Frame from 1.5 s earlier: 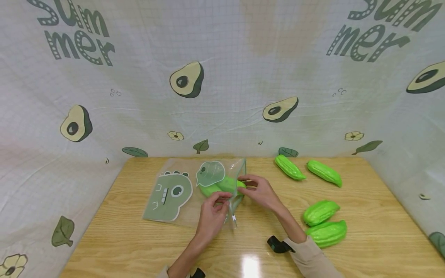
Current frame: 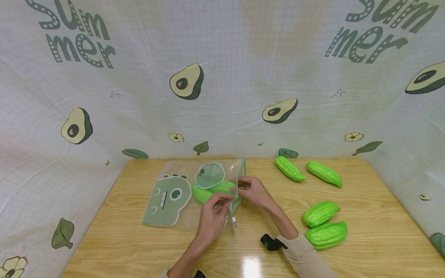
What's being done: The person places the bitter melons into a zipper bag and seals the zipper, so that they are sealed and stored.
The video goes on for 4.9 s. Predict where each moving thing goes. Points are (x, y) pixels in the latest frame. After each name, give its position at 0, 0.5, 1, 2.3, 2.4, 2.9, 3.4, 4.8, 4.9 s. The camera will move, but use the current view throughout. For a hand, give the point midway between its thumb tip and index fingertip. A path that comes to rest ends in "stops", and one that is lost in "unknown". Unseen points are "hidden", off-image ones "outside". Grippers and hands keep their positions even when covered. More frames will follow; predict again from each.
green bitter melon: (220, 187) (219, 187) (215, 189) (211, 193) stops
right hand: (233, 188) (231, 188) (229, 189) (226, 190) (226, 190) (226, 194) (230, 195) (250, 197) (252, 197)

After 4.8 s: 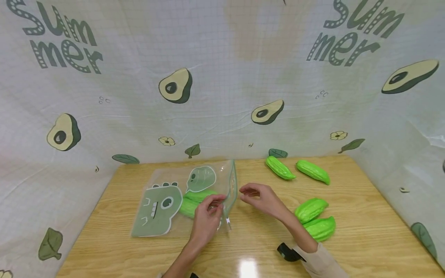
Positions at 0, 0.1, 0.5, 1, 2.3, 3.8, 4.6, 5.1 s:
green bitter melon: (319, 229) (319, 229) (319, 229) (319, 229) (319, 229) (317, 232) (307, 237) (300, 235)
right hand: (242, 197) (243, 197) (250, 201) (258, 206) (288, 230) (303, 242) (296, 233) (292, 225)

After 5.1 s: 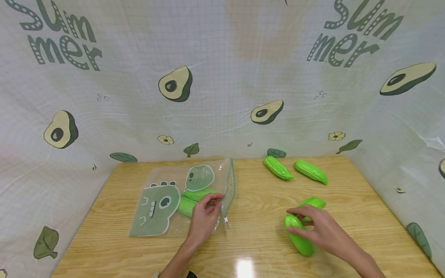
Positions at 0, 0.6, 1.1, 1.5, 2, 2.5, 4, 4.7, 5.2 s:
green bitter melon: (299, 235) (285, 225) (274, 217) (269, 210) (264, 200) (260, 191) (245, 175) (237, 175) (233, 177)
right hand: (291, 224) (286, 212) (280, 203) (276, 198) (275, 189) (272, 182) (258, 168) (250, 169) (245, 171)

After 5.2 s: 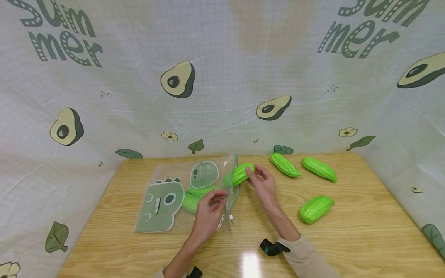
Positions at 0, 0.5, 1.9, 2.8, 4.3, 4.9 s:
green bitter melon: (238, 175) (236, 176) (225, 181) (221, 182) (214, 186) (213, 187)
right hand: (251, 169) (248, 170) (237, 177) (234, 178) (226, 183) (227, 185)

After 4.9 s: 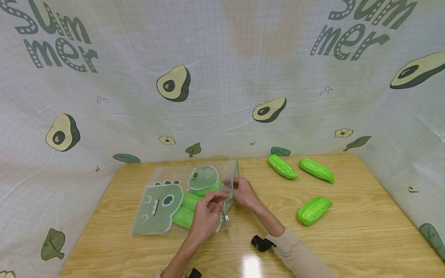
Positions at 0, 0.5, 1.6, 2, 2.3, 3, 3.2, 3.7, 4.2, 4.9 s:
right hand: (224, 188) (230, 188) (239, 188) (247, 190) (252, 194) (267, 201) (271, 202) (285, 208) (294, 217) (302, 225)

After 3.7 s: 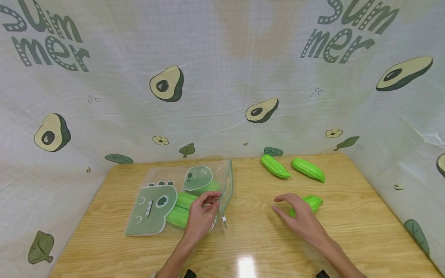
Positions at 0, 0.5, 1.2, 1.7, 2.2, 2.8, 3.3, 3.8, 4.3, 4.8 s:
green bitter melon: (305, 208) (305, 208) (306, 209) (306, 208) (301, 205) (296, 200) (290, 192) (281, 186) (274, 180) (268, 177)
right hand: (277, 207) (286, 215) (294, 223) (296, 220) (291, 212) (294, 205) (294, 198) (289, 191) (285, 187) (281, 181)

